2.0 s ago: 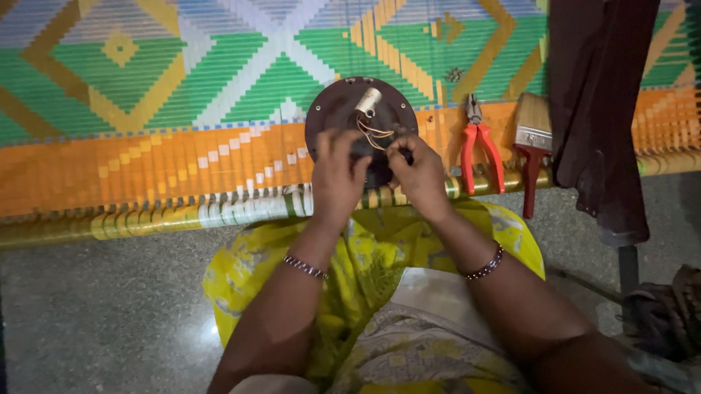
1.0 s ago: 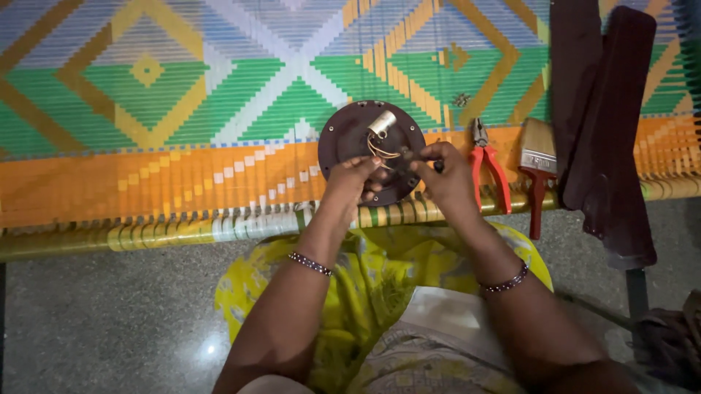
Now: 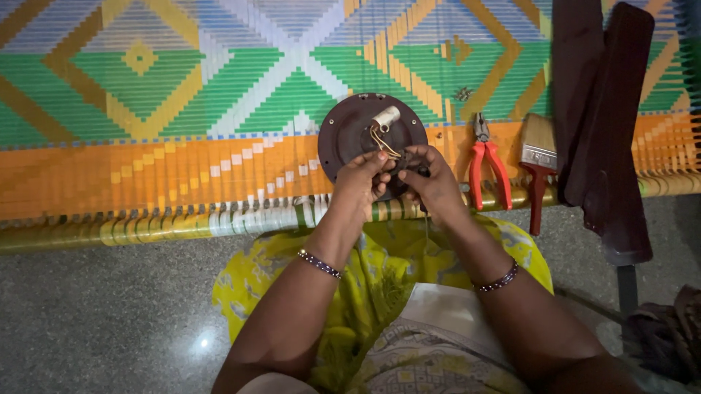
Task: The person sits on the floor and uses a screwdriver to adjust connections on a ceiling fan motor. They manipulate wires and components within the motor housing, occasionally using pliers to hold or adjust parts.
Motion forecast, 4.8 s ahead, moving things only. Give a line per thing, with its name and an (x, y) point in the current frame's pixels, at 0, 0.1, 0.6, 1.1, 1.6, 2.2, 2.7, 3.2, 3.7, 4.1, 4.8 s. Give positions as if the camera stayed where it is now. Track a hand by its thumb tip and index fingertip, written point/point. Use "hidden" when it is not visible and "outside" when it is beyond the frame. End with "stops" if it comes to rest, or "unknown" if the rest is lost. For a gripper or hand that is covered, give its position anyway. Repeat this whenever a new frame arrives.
black-handled screwdriver: (423, 188) (423, 188) (421, 177) (427, 170) (424, 171) (421, 169) (432, 154) (437, 153) (419, 173) (422, 172) (409, 172)
right hand: (400, 173)/(407, 153) (400, 175)/(407, 155) (398, 172)/(409, 154) (404, 167)/(415, 151) (401, 166)/(414, 151) (401, 163)/(411, 150) (411, 155)/(411, 137) (416, 150)/(421, 137) (399, 168)/(405, 159) stops

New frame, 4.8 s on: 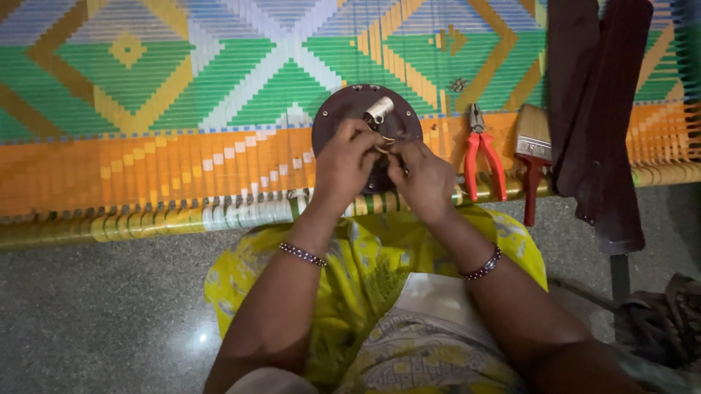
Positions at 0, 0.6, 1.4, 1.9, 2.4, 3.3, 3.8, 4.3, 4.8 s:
black-handled screwdriver: (402, 164) (407, 179) (414, 199) (420, 160) (453, 189) (431, 180) (420, 176) (424, 184) (418, 192)
left hand: (373, 154)/(377, 142) (377, 161)/(380, 159) (381, 152)/(384, 148) (375, 154)/(382, 146) stops
right hand: (391, 157)/(395, 148) (396, 157)/(392, 161) (400, 153)/(400, 158) (400, 153)/(398, 145) (399, 153)/(395, 142) (417, 139)/(423, 129) (403, 149)/(410, 139) (402, 149)/(406, 146) (400, 150)/(396, 151)

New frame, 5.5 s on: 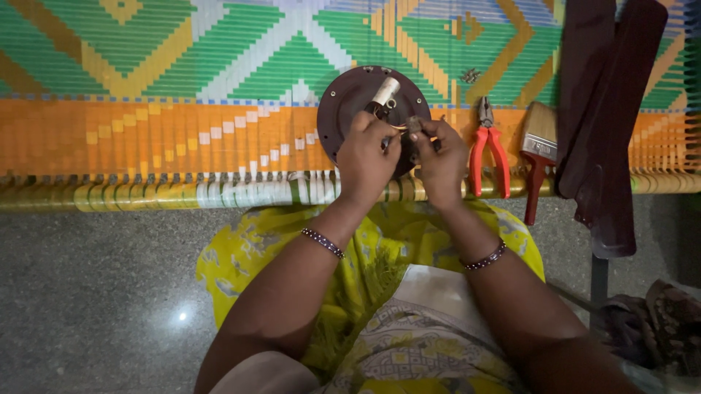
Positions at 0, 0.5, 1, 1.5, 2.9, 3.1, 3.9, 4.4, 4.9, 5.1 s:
black-handled screwdriver: (436, 146) (435, 144) (435, 147) (434, 148) (424, 153) (426, 151) (437, 145) stops
right hand: (417, 133)/(416, 125) (413, 133)/(413, 126) (413, 136)/(415, 131) (414, 136)/(419, 129) (411, 138)/(414, 130) (416, 137)/(415, 127) (414, 135)/(419, 129) (414, 138)/(416, 119) (414, 135)/(411, 111) (414, 137)/(413, 116)

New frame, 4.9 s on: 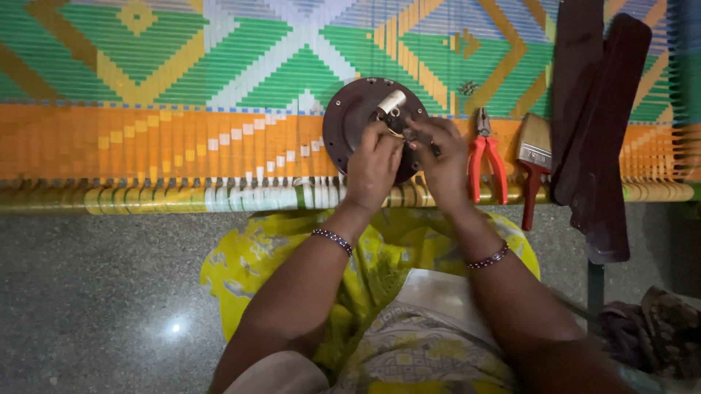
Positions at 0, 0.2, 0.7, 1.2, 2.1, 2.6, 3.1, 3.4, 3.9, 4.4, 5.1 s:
left hand: (400, 146)/(397, 143) (401, 146)/(397, 142) (398, 143)/(396, 137) (394, 147)/(399, 139) (401, 143)/(407, 119) (402, 143)/(417, 113) (407, 142)/(416, 113) (406, 142)/(417, 112) (403, 143)/(420, 108) (392, 144)/(409, 107) (401, 142)/(401, 134)

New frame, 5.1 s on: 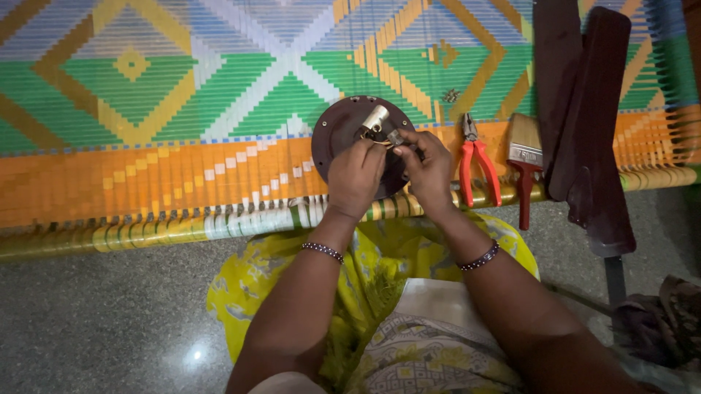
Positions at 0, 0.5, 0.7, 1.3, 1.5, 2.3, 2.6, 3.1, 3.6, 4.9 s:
left hand: (383, 154)/(381, 146) (384, 152)/(381, 145) (384, 152)/(380, 146) (384, 151)/(381, 146) (386, 151)/(383, 145) (386, 150)/(382, 144) (385, 154)/(383, 147) (388, 153)/(381, 147) (391, 156)/(398, 125) (385, 156)/(389, 133)

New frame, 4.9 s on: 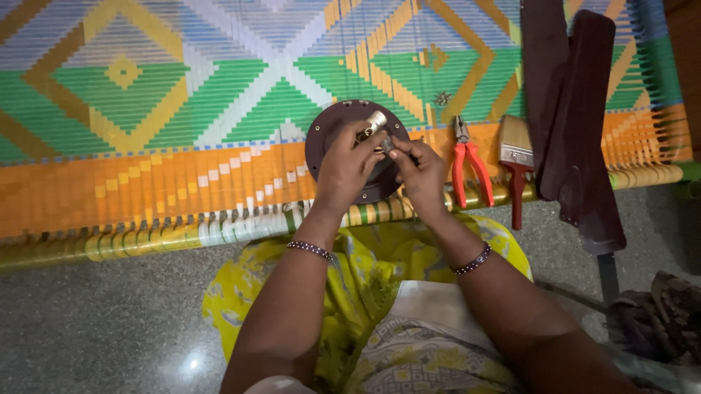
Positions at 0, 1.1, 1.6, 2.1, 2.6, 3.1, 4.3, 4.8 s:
left hand: (381, 155)/(384, 132) (383, 156)/(382, 135) (388, 156)/(381, 134) (385, 155)/(374, 144) (376, 153)/(370, 143) (373, 155)/(371, 147) (377, 157)/(379, 147) (380, 158)/(383, 151)
right hand: (393, 151)/(393, 142) (392, 154)/(392, 141) (391, 153)/(391, 141) (390, 153)/(396, 144) (386, 154)/(393, 146) (388, 153)/(393, 141) (390, 159)/(393, 148) (391, 162)/(395, 159)

